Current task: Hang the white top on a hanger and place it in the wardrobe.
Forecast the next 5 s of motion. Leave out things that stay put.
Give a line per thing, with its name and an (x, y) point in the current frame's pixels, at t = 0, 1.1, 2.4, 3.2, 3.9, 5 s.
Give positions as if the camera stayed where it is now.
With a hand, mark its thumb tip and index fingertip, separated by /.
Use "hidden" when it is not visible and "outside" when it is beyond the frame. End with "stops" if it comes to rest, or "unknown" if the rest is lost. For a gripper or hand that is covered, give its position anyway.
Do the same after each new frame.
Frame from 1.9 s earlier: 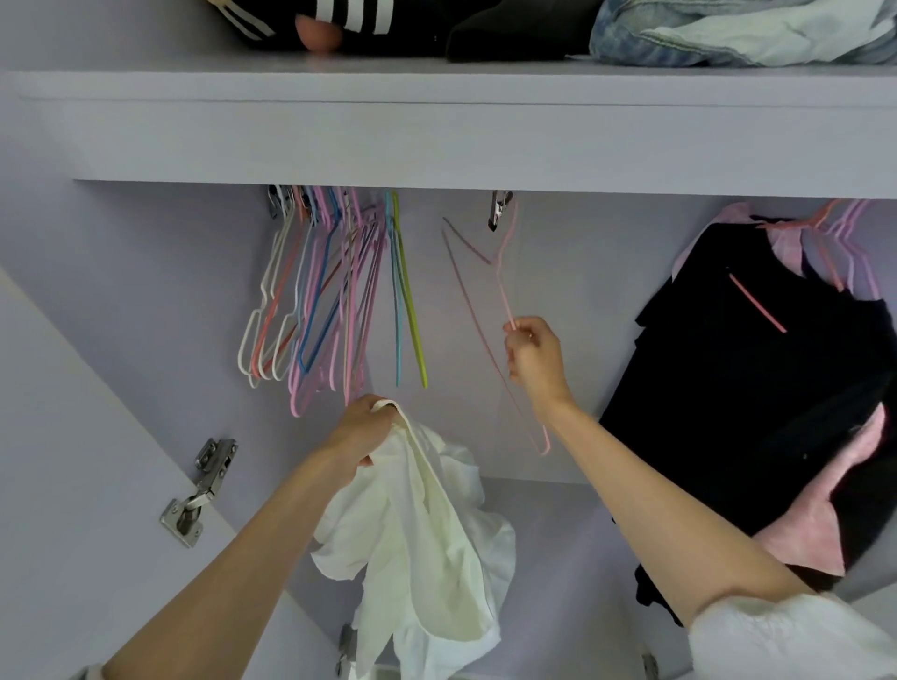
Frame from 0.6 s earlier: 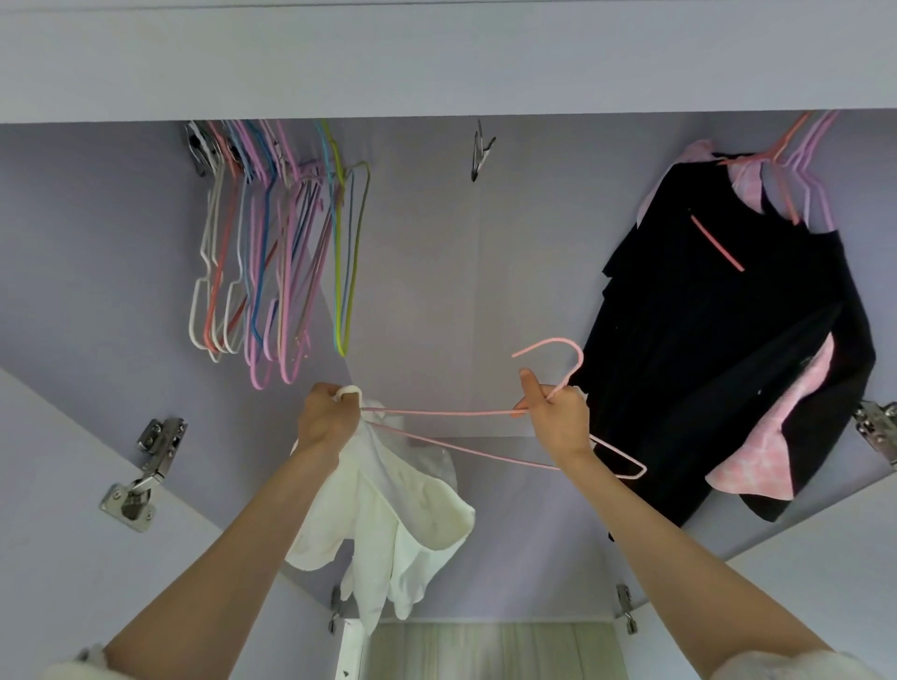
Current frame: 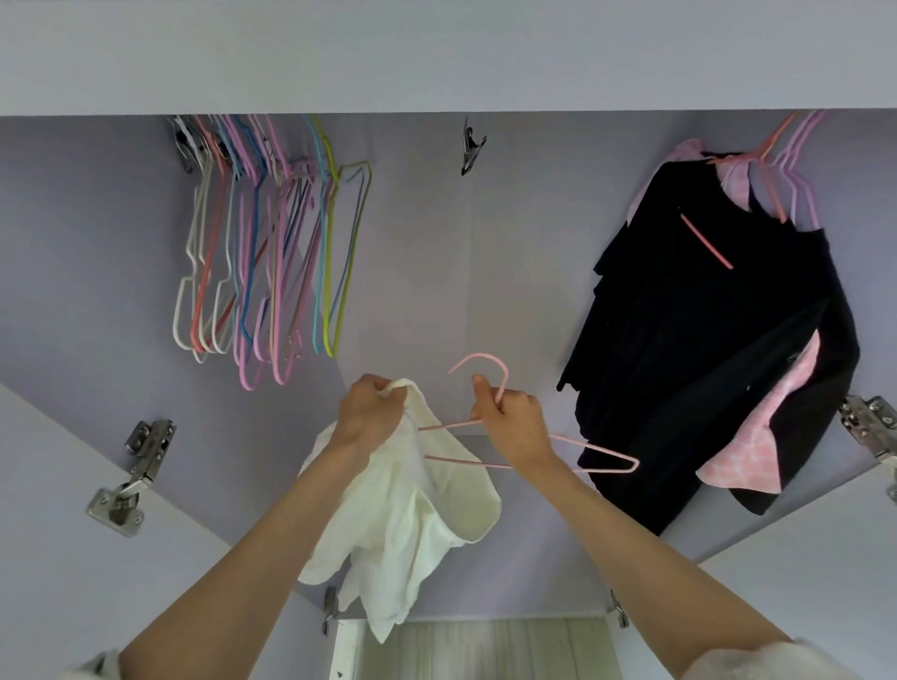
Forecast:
white top: (402, 505) (437, 482) (482, 475) (514, 439) (524, 463) (715, 428)
pink hanger: (491, 435) (477, 340) (459, 388) (516, 344) (526, 358) (814, 229)
left hand: (396, 382)/(395, 386) (438, 306)/(416, 349) (449, 357)/(442, 365) (418, 348)/(415, 354) (401, 340)/(405, 347) (580, 238)/(615, 179)
right hand: (478, 375)/(474, 418) (501, 421)/(524, 406) (502, 386)/(501, 393) (608, 345)/(625, 354) (623, 381)/(608, 359) (778, 292)/(773, 307)

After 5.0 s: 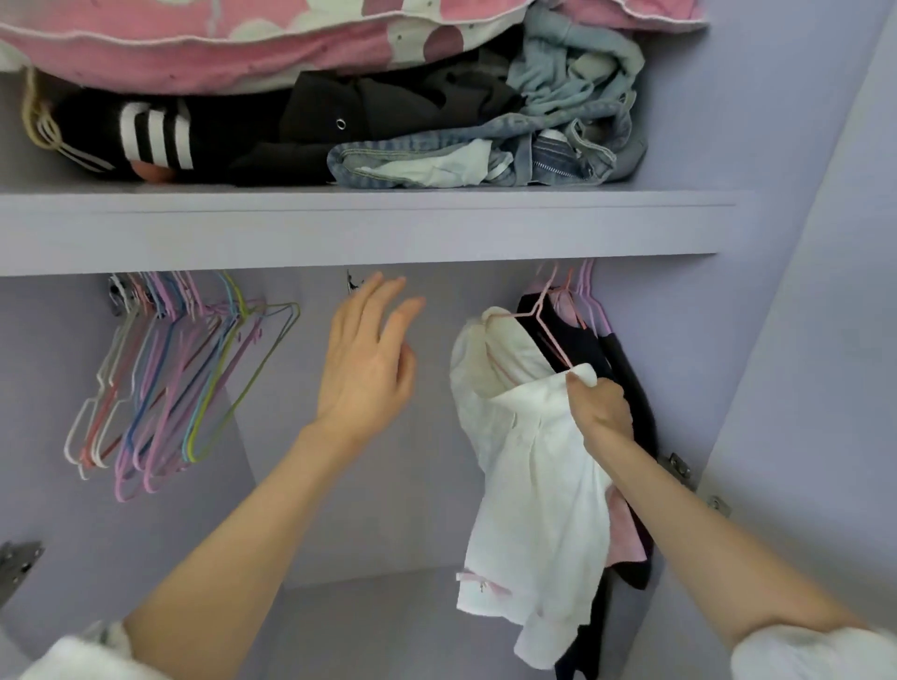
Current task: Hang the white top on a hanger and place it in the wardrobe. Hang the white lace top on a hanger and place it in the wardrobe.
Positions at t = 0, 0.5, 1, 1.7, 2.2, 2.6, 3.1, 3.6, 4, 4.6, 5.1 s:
white top: (535, 484) (550, 457) (529, 444) (530, 420) stops
pink hanger: (541, 325) (552, 298) stops
left hand: (391, 339)/(411, 301) (378, 316)/(410, 245) (382, 354)/(407, 278) outside outside outside outside outside outside outside outside
right hand: (575, 376)/(584, 388) (584, 336)/(588, 345) (569, 374)/(582, 386) outside outside outside outside outside outside unknown

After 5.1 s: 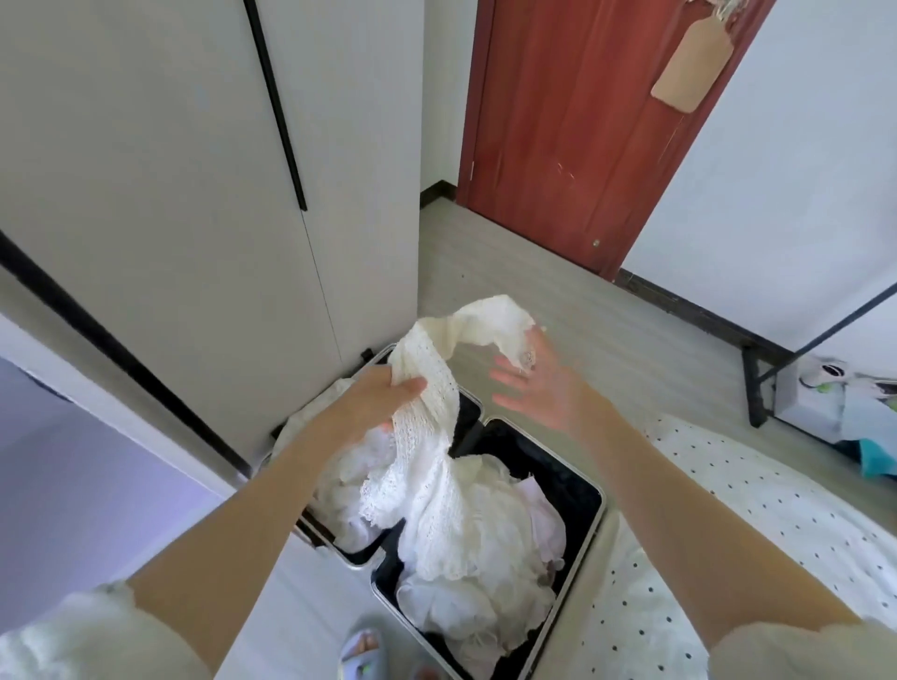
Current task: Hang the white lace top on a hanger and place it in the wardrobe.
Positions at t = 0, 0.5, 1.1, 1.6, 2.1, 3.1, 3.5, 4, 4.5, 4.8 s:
white lace top: (432, 428) (346, 528) outside hidden hidden outside hidden hidden hidden outside
left hand: (425, 378)/(426, 390) (360, 387)/(358, 386) outside unknown
right hand: (506, 318)/(496, 336) (397, 488)/(387, 489) outside unknown

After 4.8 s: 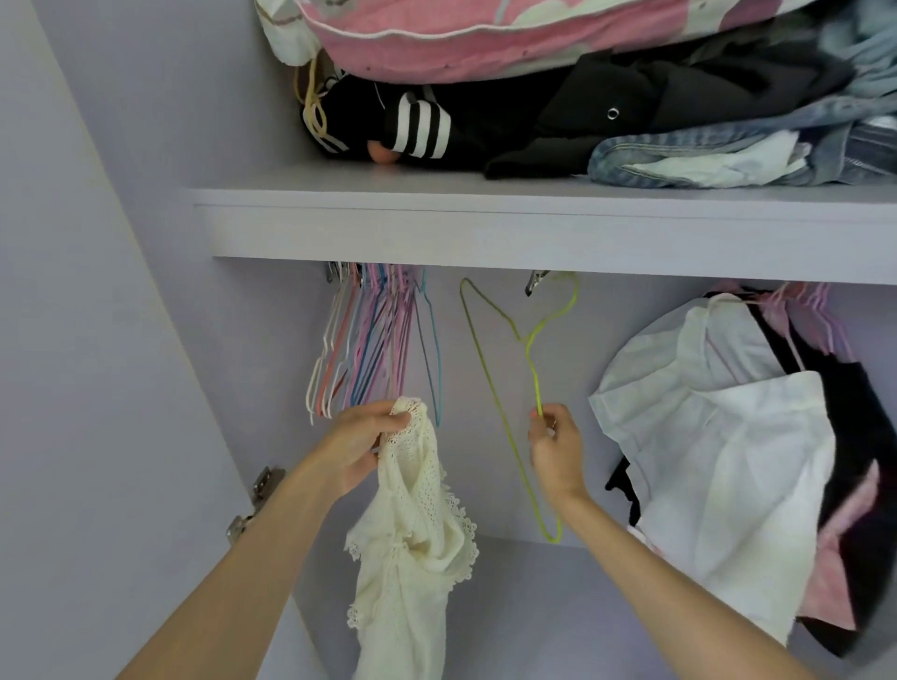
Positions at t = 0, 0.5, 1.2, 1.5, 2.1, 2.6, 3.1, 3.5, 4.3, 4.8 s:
white lace top: (409, 533) (426, 558) (480, 579) (500, 551) (488, 552) (443, 540) (465, 552) (521, 558) (546, 553) (535, 541)
lime green hanger: (519, 393) (577, 502) (547, 525) (567, 505) (546, 446) (510, 403) (465, 453) (510, 468) (531, 450) (544, 421)
left hand: (410, 422)/(419, 407) (411, 445)/(416, 413) (520, 453)/(547, 419) (507, 444)/(515, 429) (527, 412)/(517, 433) (485, 349)/(437, 392) (433, 405)/(423, 432) (483, 427)/(473, 443) (524, 415)/(496, 444) (468, 419)/(458, 420)
right hand: (528, 414)/(527, 418) (594, 445)/(576, 486) (549, 426)/(536, 476) (594, 414)/(589, 458) (588, 473)/(589, 506) (501, 494)/(499, 509) (602, 481)/(607, 482) (619, 458)/(638, 470) (575, 444)/(599, 467) (622, 413)/(644, 436)

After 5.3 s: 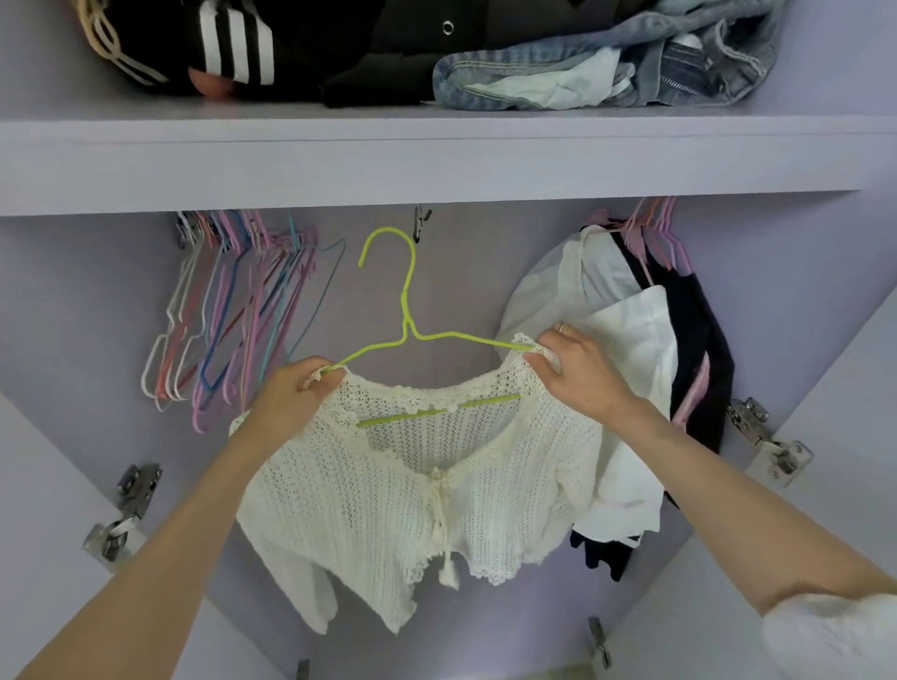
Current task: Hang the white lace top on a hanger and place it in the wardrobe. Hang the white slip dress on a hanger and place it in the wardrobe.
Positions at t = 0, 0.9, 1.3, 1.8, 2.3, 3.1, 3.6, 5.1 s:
white lace top: (428, 484) (604, 409) (599, 388) (631, 412) (708, 469) stops
lime green hanger: (418, 365) (590, 264) (606, 259) (596, 257) stops
left hand: (345, 371)/(351, 375) (447, 246)/(472, 162) (446, 258)/(470, 163) (494, 337)/(507, 262) outside outside outside outside
right hand: (527, 351)/(539, 354) (648, 312)/(646, 310) (642, 306)/(655, 301) (657, 350)/(663, 348) outside outside outside outside

